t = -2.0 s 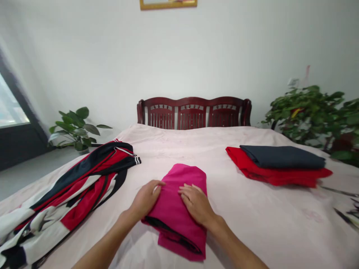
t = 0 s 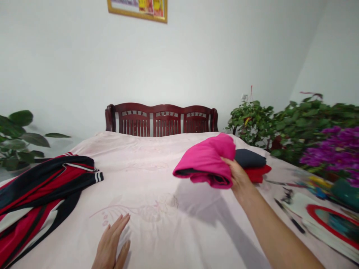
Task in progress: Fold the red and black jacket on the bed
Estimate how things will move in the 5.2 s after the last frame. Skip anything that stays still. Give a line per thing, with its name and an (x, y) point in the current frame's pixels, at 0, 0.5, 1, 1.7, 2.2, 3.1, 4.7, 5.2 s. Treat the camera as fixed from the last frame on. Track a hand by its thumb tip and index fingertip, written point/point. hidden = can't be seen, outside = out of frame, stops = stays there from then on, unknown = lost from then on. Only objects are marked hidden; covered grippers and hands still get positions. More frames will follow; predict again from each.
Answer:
folded magenta garment: (206, 161) (226, 158) (242, 156) stops
red, black and white zip jacket with badge: (39, 183) (39, 183) (39, 183) (39, 183) (39, 183) (39, 183) (39, 183) outside

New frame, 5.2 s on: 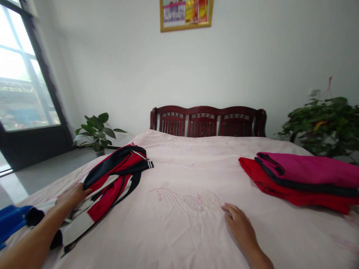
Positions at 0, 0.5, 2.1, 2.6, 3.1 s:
red, black and white zip jacket with badge: (100, 172) (103, 168) (177, 191) (193, 185) (220, 171)
right hand: (228, 214)/(222, 208) (228, 214)/(222, 207) (186, 214)/(181, 201) unknown

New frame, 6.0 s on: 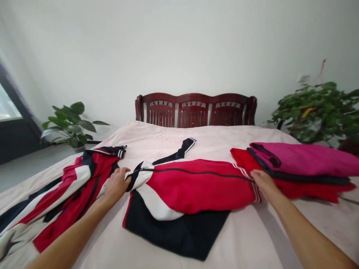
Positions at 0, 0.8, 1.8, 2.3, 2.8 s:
red, black and white zip jacket with badge: (188, 191) (186, 194) (193, 211) (189, 203) (201, 203)
right hand: (251, 171)/(249, 170) (225, 206)/(219, 206) (260, 235)/(251, 232) (219, 188)/(216, 178) (224, 183)/(216, 180)

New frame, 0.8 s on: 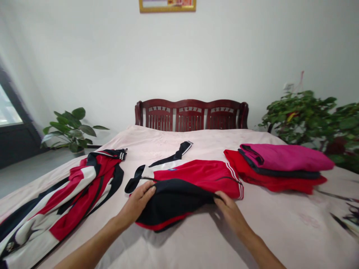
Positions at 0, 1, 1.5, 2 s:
red, black and white zip jacket with badge: (182, 187) (189, 203) (186, 199) (196, 197)
left hand: (158, 189)/(157, 196) (118, 200)/(122, 189) (149, 167)/(150, 167) (179, 184)/(180, 186)
right hand: (215, 196)/(211, 197) (244, 219)/(237, 217) (212, 184)/(210, 176) (216, 180)/(210, 178)

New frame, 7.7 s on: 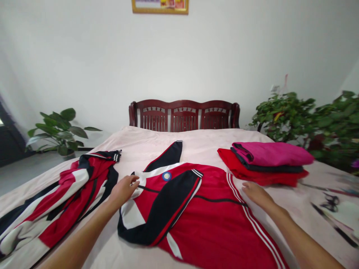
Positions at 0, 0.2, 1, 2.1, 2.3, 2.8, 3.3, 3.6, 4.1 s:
red, black and white zip jacket with badge: (191, 205) (187, 203) (183, 205) (183, 207) (185, 208) (189, 208) (185, 204) (188, 206) (185, 191)
left hand: (139, 181)/(140, 180) (144, 172)/(141, 170) (157, 185)/(158, 178) (138, 210)/(145, 204) (141, 209)/(146, 214) (113, 243)/(130, 224) (133, 200)/(138, 201) (140, 216)/(139, 211) (140, 189)/(141, 193)

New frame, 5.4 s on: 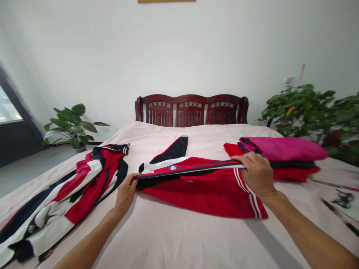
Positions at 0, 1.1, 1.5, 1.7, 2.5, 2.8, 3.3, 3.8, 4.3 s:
red, black and white zip jacket with badge: (194, 184) (192, 187) (192, 187) (192, 188) (195, 194) (194, 194) stops
left hand: (137, 180)/(140, 177) (137, 197)/(138, 195) (142, 188)/(140, 193) (162, 181)/(158, 188) (165, 189)/(167, 185) (186, 203)/(188, 189) (177, 203)/(181, 194) (128, 203)/(133, 199) (135, 214)/(140, 191)

